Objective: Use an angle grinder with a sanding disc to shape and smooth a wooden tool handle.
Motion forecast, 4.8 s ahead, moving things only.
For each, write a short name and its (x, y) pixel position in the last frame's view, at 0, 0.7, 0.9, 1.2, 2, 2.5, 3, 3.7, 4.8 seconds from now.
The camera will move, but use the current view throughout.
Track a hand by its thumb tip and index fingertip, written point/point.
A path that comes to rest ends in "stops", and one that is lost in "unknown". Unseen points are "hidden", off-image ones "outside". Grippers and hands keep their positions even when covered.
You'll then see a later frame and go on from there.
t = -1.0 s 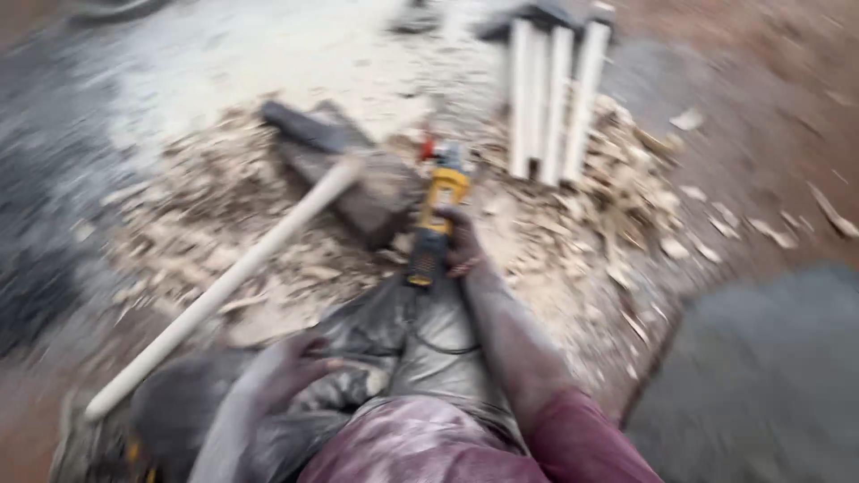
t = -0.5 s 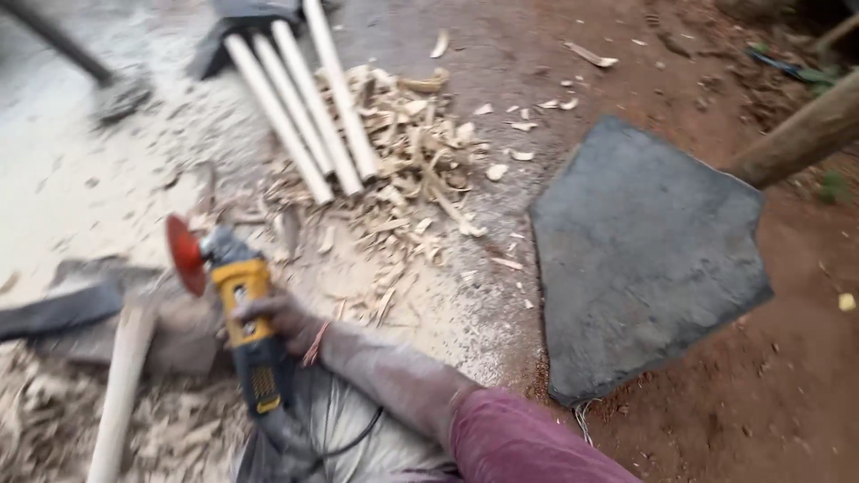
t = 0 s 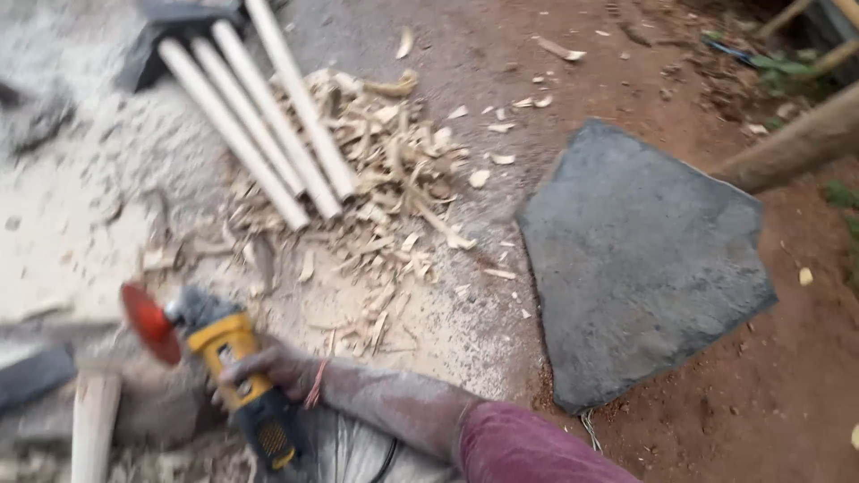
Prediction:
yellow angle grinder with orange disc: (234, 365) (299, 260) (298, 270) (283, 284) (303, 267) (287, 280) (291, 279) stops
long pale wooden tool handle: (93, 436) (181, 437) (188, 431) (186, 441) (180, 451) (184, 445) (188, 445) (188, 444) (186, 438)
left hand: (86, 477)/(55, 468) (140, 444)/(127, 428) (152, 430)/(140, 419) (163, 437)/(144, 421) (169, 422)/(144, 425) (162, 429)/(138, 421) (165, 429)/(153, 411) (171, 424)/(151, 415) (160, 418)/(140, 420)
right hand: (232, 371)/(217, 360) (291, 271)/(293, 253) (285, 287)/(290, 262) (276, 308)/(274, 274) (296, 290)/(296, 260) (283, 306)/(279, 273) (290, 303)/(283, 278) stops

